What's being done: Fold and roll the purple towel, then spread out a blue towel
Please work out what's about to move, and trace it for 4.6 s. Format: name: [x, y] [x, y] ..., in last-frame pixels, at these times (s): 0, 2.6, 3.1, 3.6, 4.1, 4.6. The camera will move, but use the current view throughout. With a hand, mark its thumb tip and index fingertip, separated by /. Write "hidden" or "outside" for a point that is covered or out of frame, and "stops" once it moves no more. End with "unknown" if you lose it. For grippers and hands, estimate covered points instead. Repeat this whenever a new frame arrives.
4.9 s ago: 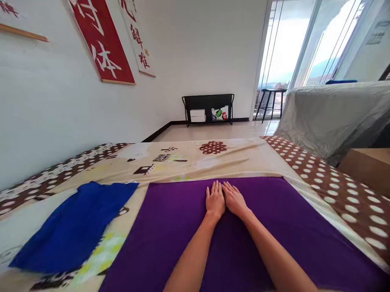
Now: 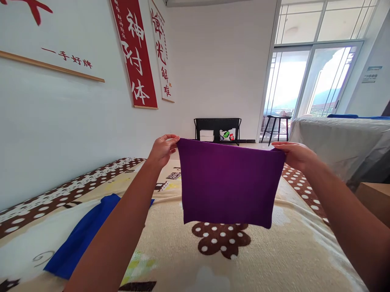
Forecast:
purple towel: [230, 183] [234, 265] [233, 263] [233, 258] [233, 255] [233, 252]

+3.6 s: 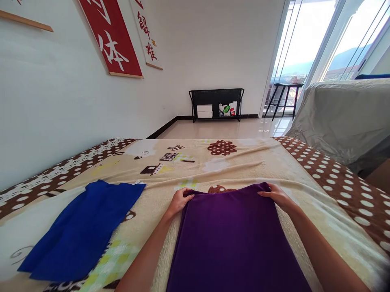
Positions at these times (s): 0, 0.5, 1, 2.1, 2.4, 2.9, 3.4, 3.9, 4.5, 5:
purple towel: [233, 242] [233, 239] [233, 237] [236, 251] stops
left hand: [195, 192]/[194, 192] [193, 190]/[191, 188] [192, 190]/[189, 187] [219, 205]/[218, 191] [197, 203]/[191, 192] outside/[192, 291] outside/[229, 279] outside/[205, 278] [229, 252]/[231, 227] [216, 219]/[218, 201]
right hand: [258, 192]/[256, 188] [259, 188]/[258, 187] [262, 186]/[263, 186] [230, 205]/[228, 192] [254, 197]/[257, 186] outside outside/[243, 291] outside/[274, 282] [237, 249]/[231, 227] [232, 218]/[229, 201]

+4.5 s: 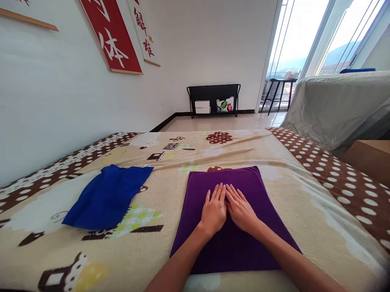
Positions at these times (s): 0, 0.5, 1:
left hand: [224, 205]/[225, 189] [214, 186]/[215, 174] [199, 180]/[195, 171]
right hand: [230, 203]/[225, 190] [227, 185]/[225, 174] [246, 176]/[249, 166]

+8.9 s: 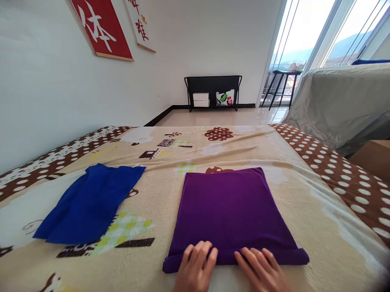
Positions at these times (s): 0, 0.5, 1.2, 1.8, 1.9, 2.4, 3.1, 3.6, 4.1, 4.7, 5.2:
purple towel: [229, 218] [231, 217] [231, 218] [230, 212] [229, 210] stops
left hand: [209, 261]/[218, 250] [195, 262]/[206, 240] [172, 270]/[189, 256] [169, 249]/[178, 237] [182, 245]/[192, 229] [196, 245]/[202, 223] [225, 237]/[227, 216] [176, 245]/[189, 229] [173, 240]/[186, 233] [217, 237]/[224, 221] [223, 232]/[226, 214]
right hand: [252, 272]/[240, 256] [261, 268]/[256, 243] [298, 271]/[287, 248] [293, 239]/[289, 235] [282, 238]/[275, 228] [264, 245]/[261, 222] [239, 232]/[233, 214] [294, 246]/[281, 233] [286, 234]/[279, 230] [250, 234]/[235, 219] [239, 233]/[230, 216]

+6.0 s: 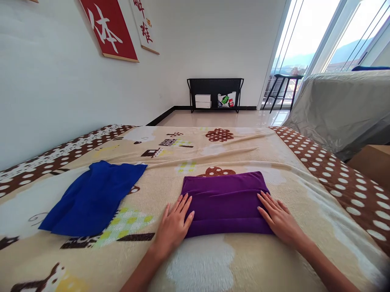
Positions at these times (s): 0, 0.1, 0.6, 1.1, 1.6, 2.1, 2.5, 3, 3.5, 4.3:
left hand: [196, 212]/[197, 197] [202, 211]/[203, 196] [212, 207]/[214, 193] [190, 188]/[191, 182] [188, 178]/[189, 178] [189, 177]/[189, 177] [189, 179]/[188, 179] [188, 180]/[189, 179] [187, 175]/[187, 175] [184, 175]/[185, 174]
right hand: [255, 209]/[253, 194] [250, 208]/[247, 195] [241, 206]/[238, 192] [257, 185]/[255, 178] [254, 171]/[256, 171] [254, 170]/[256, 171] [254, 170]/[255, 171] [254, 170]/[255, 171] [255, 168]/[255, 169] [259, 163]/[259, 165]

